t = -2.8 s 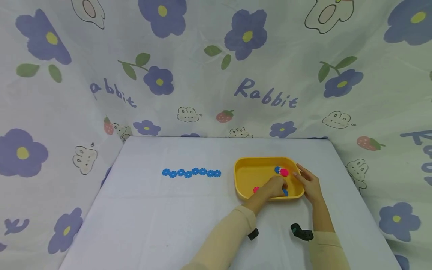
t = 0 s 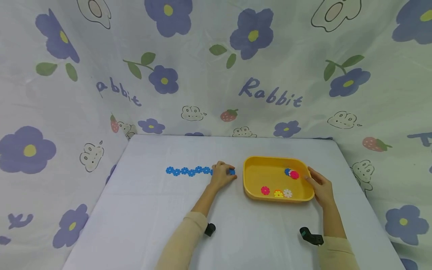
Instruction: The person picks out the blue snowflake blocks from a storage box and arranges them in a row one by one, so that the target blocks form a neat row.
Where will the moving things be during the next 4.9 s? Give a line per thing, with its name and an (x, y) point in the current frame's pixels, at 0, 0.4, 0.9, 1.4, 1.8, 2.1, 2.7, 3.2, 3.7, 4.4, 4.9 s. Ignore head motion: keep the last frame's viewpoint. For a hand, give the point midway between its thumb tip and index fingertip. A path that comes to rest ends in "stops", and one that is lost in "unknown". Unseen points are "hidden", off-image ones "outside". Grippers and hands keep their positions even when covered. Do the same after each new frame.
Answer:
left hand: (233, 173) (230, 174) (230, 174) (227, 174) (225, 174) (224, 174) (221, 175) (229, 166) (269, 165) (288, 177) (290, 186)

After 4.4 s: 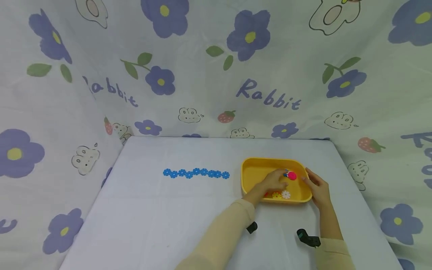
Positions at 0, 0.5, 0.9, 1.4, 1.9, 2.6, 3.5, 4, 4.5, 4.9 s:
yellow plastic tray: (277, 180) (276, 181) (276, 181) (276, 181) (276, 181) (276, 181) (276, 181) (276, 181) (282, 178) (287, 178)
blue snowflake block: (286, 174) (285, 177) (281, 178) (275, 178) (269, 179) (274, 180) (269, 187) (269, 176) (246, 153) (239, 157)
pink snowflake block: (292, 175) (294, 183) (276, 184) (273, 184) (282, 194) stops
pink snowflake block: hidden hidden hidden (268, 183) (268, 176) (288, 186) stops
white snowflake block: (289, 174) hidden hidden hidden hidden (274, 176) (282, 178) stops
left hand: (286, 179) (288, 188) (269, 185) (268, 184) (268, 178) (271, 182) (270, 189) (268, 175) (244, 154) (238, 159)
right hand: (303, 173) (302, 175) (302, 175) (303, 175) (303, 175) (303, 175) (302, 175) (303, 175) (309, 172) (314, 173)

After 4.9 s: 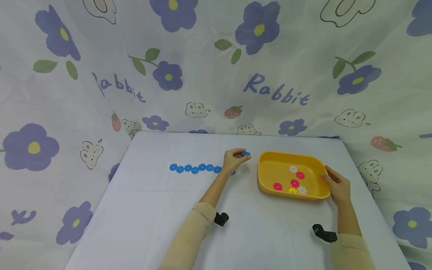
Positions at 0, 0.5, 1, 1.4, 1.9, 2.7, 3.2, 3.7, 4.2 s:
blue snowflake block: (246, 154) (242, 172) stops
left hand: (245, 155) (242, 173) (240, 174) (241, 173) (239, 174) (234, 173) (233, 170) (233, 168) (236, 171)

